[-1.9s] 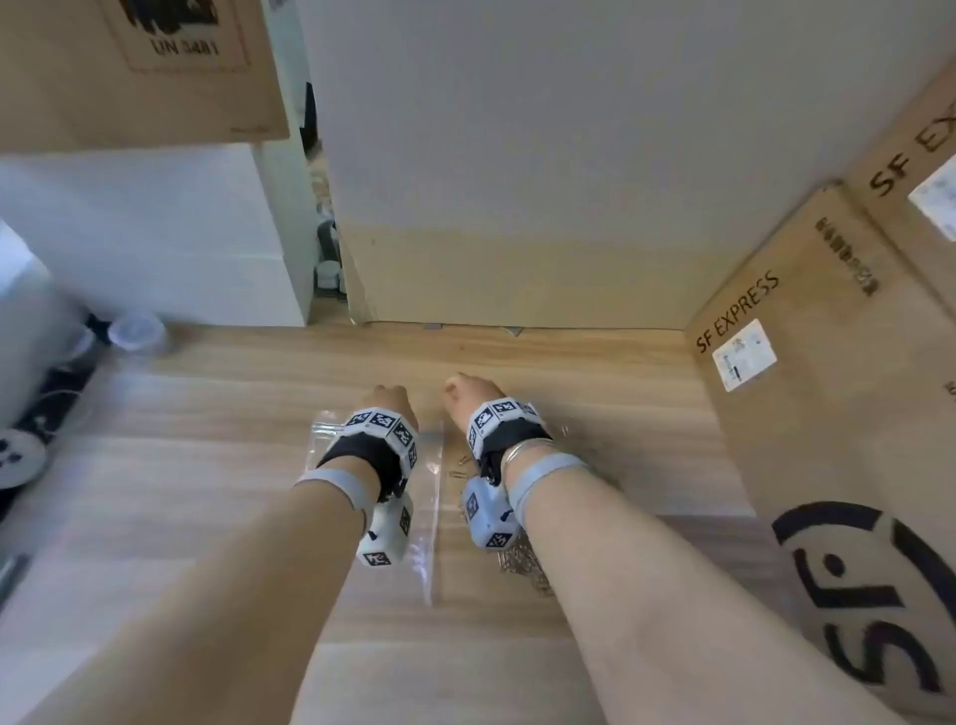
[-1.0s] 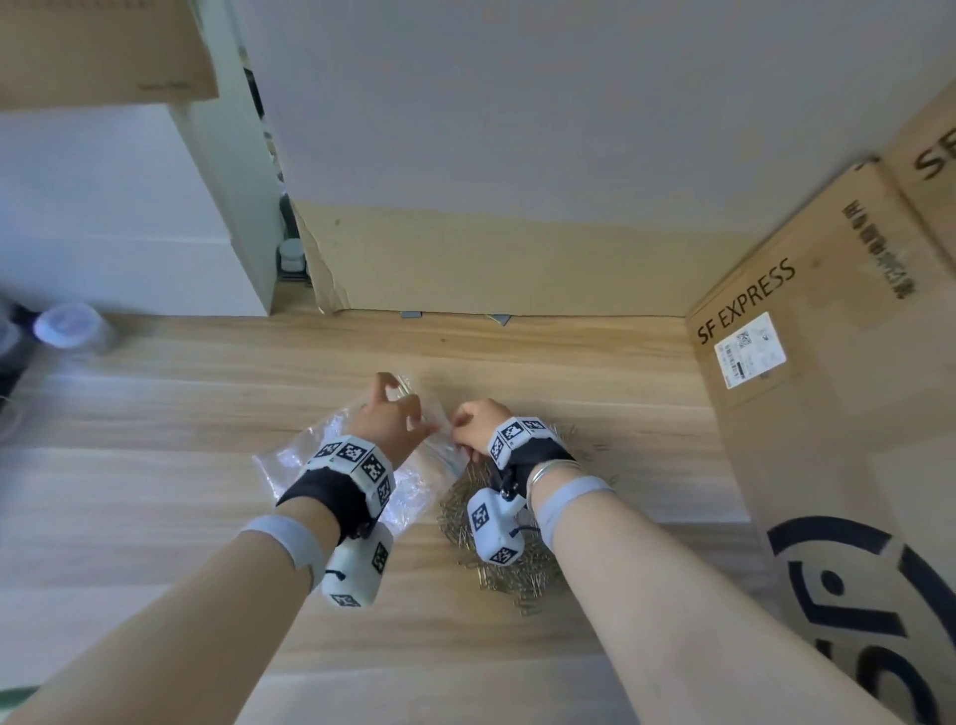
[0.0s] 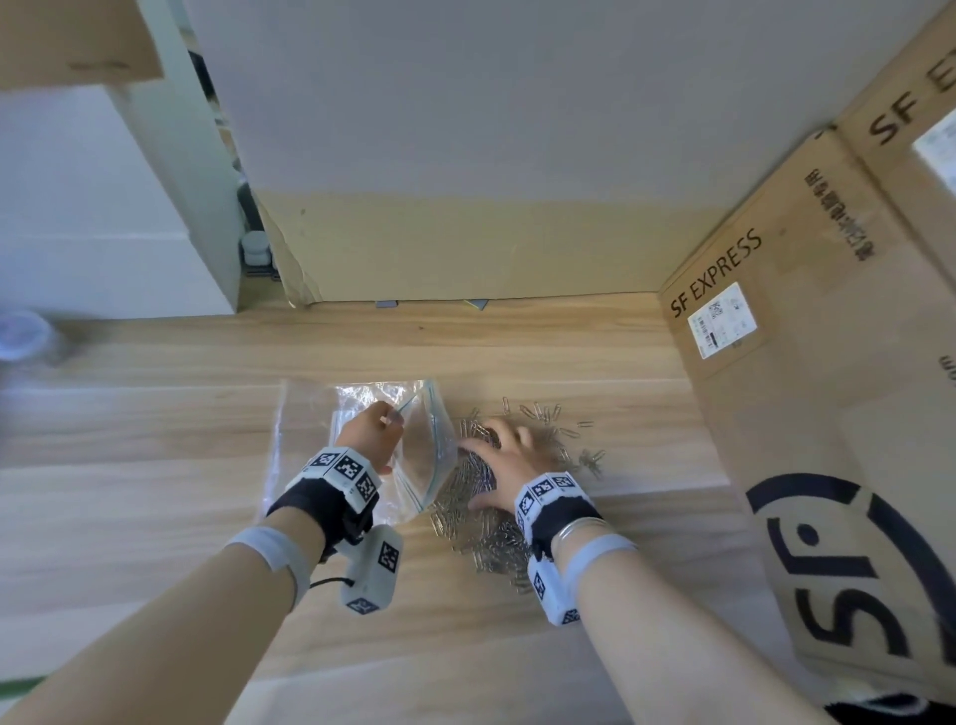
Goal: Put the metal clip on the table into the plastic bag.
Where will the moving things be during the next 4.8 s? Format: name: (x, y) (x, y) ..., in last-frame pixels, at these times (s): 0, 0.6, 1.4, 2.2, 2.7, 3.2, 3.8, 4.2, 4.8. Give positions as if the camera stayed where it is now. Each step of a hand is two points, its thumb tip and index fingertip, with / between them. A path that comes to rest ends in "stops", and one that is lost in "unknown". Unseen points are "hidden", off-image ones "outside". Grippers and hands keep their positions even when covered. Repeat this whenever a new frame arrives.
transparent zip bag: (366, 445) (368, 446) (383, 429) (388, 442) (391, 446) (391, 445) (381, 442) (375, 439) (382, 420)
pile of metal paper clips: (493, 501) (493, 501) (493, 501) (495, 506) (494, 514) (491, 512) (473, 533) stops
left hand: (395, 423)/(401, 422) (398, 424)/(404, 421) (364, 401)/(381, 404) (377, 411)/(390, 415) (381, 414)/(391, 417) (380, 414)/(391, 418) (374, 408)/(385, 411) (359, 406)/(367, 410) (319, 393)/(336, 373)
right hand: (469, 512)/(457, 446) (478, 446)/(474, 444) (461, 381)/(457, 382) (533, 567)/(461, 478) (472, 528)/(469, 481) (488, 470)/(480, 475) (405, 427)/(396, 426) (416, 424)/(429, 393) (438, 380)/(435, 385)

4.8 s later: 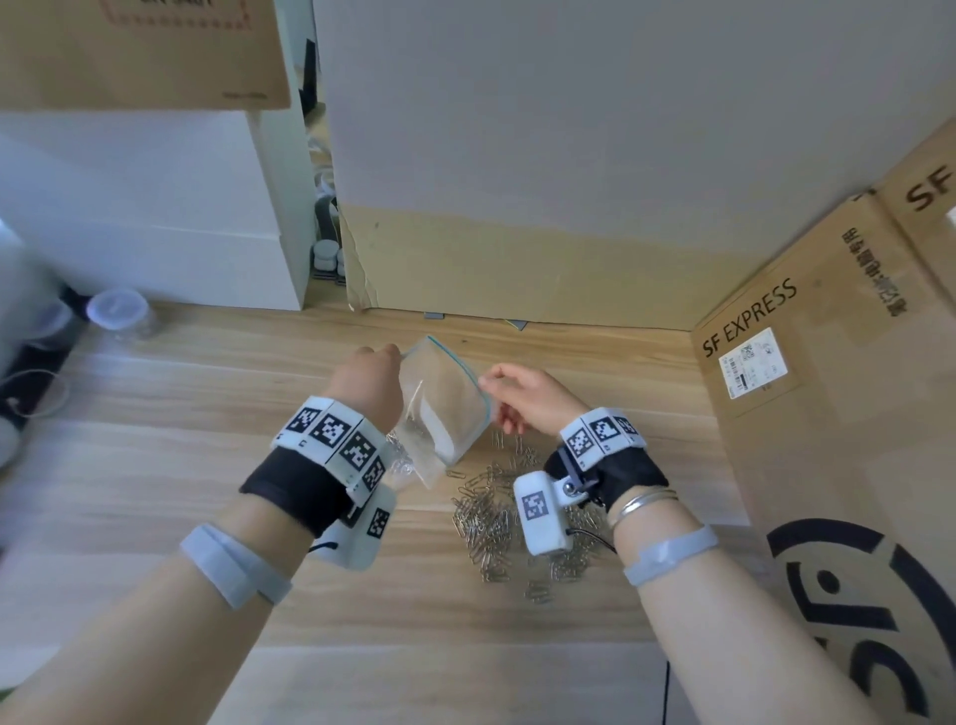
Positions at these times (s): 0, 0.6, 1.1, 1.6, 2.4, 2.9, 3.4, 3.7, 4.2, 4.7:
transparent zip bag: (430, 413) (461, 414) (470, 419) (469, 422) (462, 425) (458, 423) (442, 425) (437, 415) (434, 413) (443, 417)
pile of metal paper clips: (503, 520) (509, 517) (523, 519) (516, 514) (508, 520) (507, 511) (507, 511) (507, 511) (503, 513) (506, 520)
left hand: (377, 382)/(392, 367) (419, 385)/(443, 344) (428, 391)/(448, 351) (427, 393)/(448, 355) (420, 399)/(442, 362) (415, 397)/(435, 359) (411, 388)/(430, 352) (389, 383)/(410, 351) (383, 381)/(402, 348) (397, 385)/(415, 353)
right hand: (483, 384)/(477, 388) (524, 465)/(519, 461) (592, 480)/(598, 490) (550, 575)/(539, 462) (511, 504)/(508, 490) (529, 450)/(526, 440) (442, 425)/(433, 406) (517, 364)/(512, 368) (505, 464)/(501, 465) (475, 494)/(472, 492)

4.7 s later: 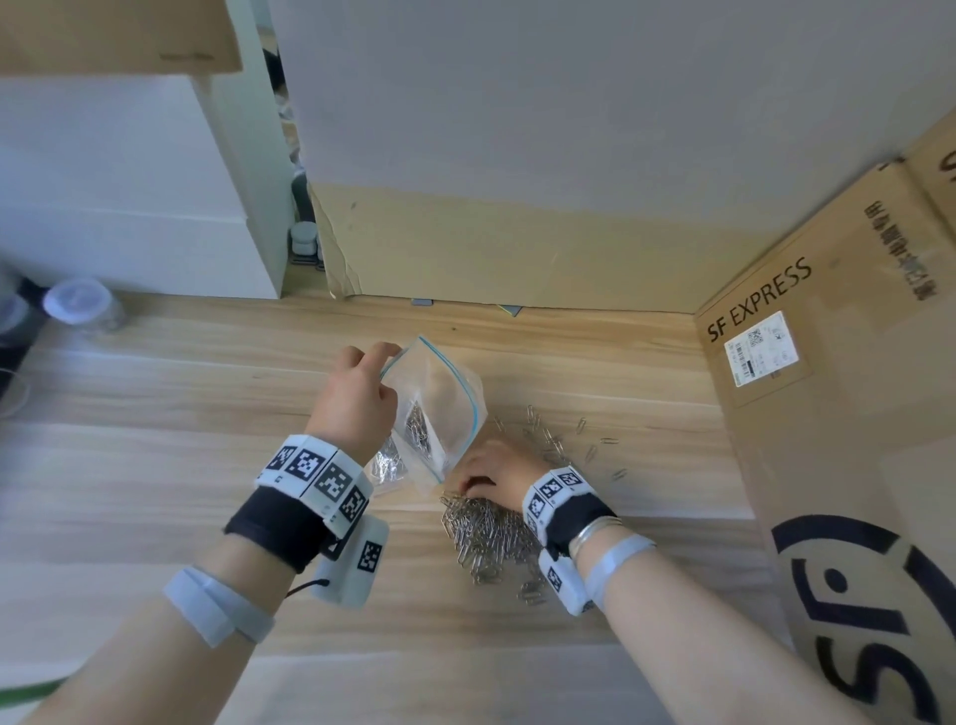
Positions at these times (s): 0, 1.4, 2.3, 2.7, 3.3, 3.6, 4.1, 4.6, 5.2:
transparent zip bag: (427, 416) (437, 420) (445, 423) (455, 423) (457, 425) (456, 427) stops
left hand: (376, 383)/(397, 347) (392, 389)/(410, 355) (402, 393)/(420, 360) (416, 391)/(433, 361) (419, 394)/(436, 362) (416, 395)/(433, 363) (415, 398)/(431, 365) (409, 397)/(424, 364) (407, 392)/(423, 362)
right hand: (465, 494)/(462, 491) (514, 443)/(505, 446) (590, 424)/(588, 430) (579, 477)/(571, 486) (529, 531)/(534, 556) (521, 582)/(519, 597) (526, 557)/(521, 462) (515, 516)/(502, 497) (528, 464)/(522, 457)

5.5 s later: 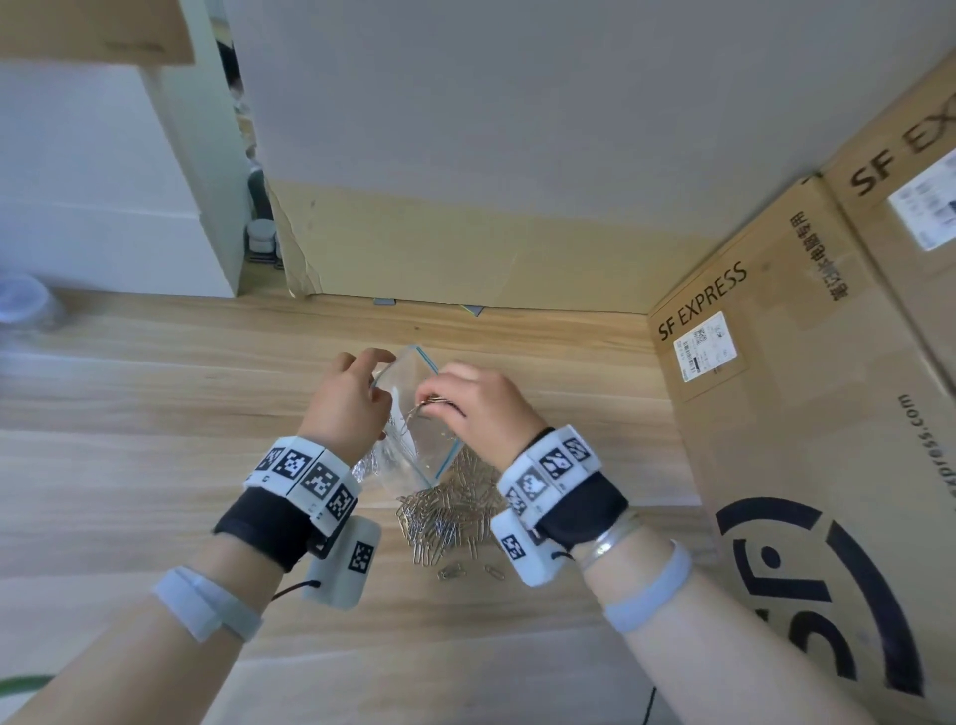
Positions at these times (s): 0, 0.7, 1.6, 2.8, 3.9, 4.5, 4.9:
pile of metal paper clips: (450, 514) (450, 514) (463, 500) (453, 514) (470, 520) (471, 527) (468, 529)
left hand: (376, 386)/(390, 356) (364, 380)/(379, 354) (354, 380)/(372, 354) (351, 379)/(368, 354) (351, 390)/(370, 362) (353, 390)/(371, 364) (361, 386)/(375, 360)
right hand: (424, 408)/(420, 400) (530, 392)/(531, 384) (492, 421)/(484, 399) (451, 486)/(447, 477) (461, 536)/(446, 487) (473, 491)/(462, 487) (477, 432)/(468, 424)

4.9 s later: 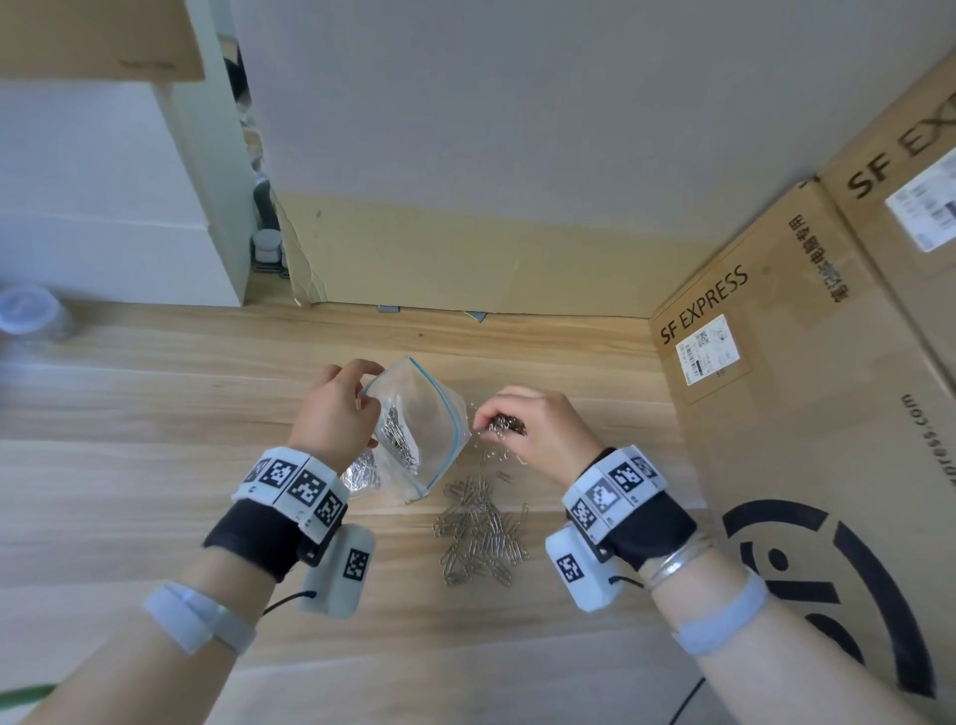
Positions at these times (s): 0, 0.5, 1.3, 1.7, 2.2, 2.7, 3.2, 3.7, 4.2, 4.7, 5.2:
transparent zip bag: (409, 431) (399, 436) (395, 424) (397, 420) (392, 427) (389, 431) (390, 430) (392, 432) (391, 434) (393, 434) (398, 439)
pile of metal paper clips: (480, 531) (480, 531) (480, 531) (480, 531) (466, 539) (481, 538) (466, 547) (477, 541) (474, 546) (463, 547) (463, 547)
left hand: (368, 392)/(382, 366) (365, 390)/(379, 365) (335, 387)/(356, 360) (343, 384)/(363, 357) (346, 386)/(365, 361) (333, 391)/(351, 362) (337, 392)/(355, 362) (344, 393)/(362, 365) (344, 397)/(362, 369) (348, 396)/(366, 368) (369, 392)/(383, 368)
right hand: (484, 437)/(475, 429) (400, 426)/(386, 412) (473, 484)/(469, 482) (465, 476)/(453, 460) (427, 504)/(420, 498) (481, 496)/(475, 452) (430, 501)/(405, 474) (487, 574)/(478, 475) (478, 517)/(467, 505) (485, 483)/(478, 485) (409, 422)/(397, 418)

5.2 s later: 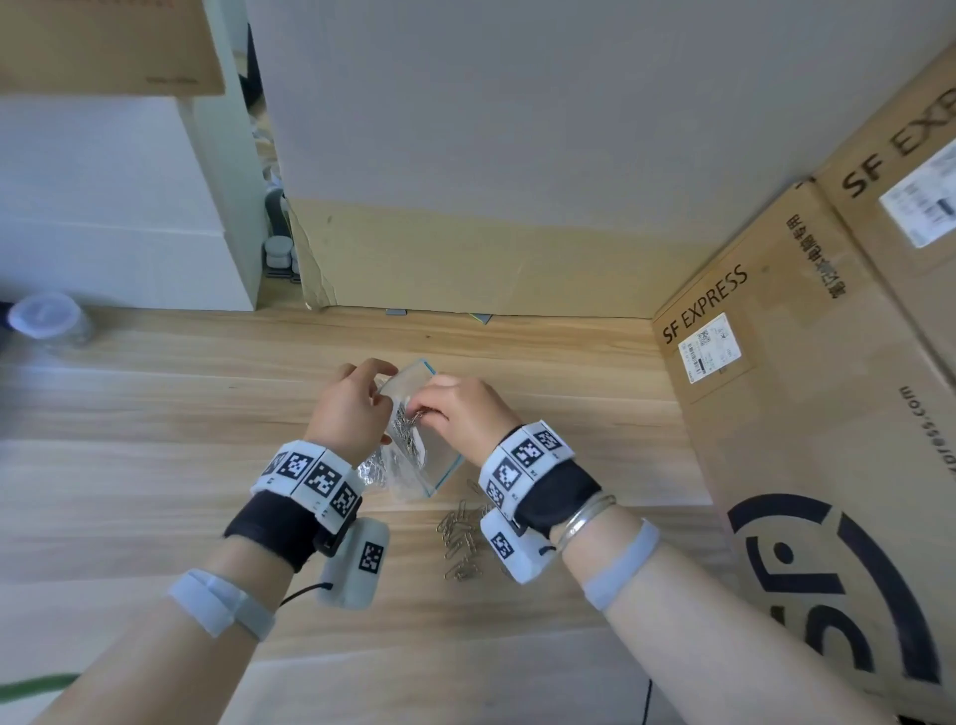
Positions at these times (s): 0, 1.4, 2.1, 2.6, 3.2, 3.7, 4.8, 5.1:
pile of metal paper clips: (466, 538) (480, 531) (468, 536) (479, 531) (479, 531) (468, 550) (488, 539) (488, 539)
right hand: (420, 418)/(408, 414) (497, 567)/(479, 487) (493, 512)/(486, 513) (453, 429)/(446, 426) (479, 470)/(477, 469) (470, 537)/(462, 525) (501, 507)/(488, 508) (500, 456)/(492, 458)

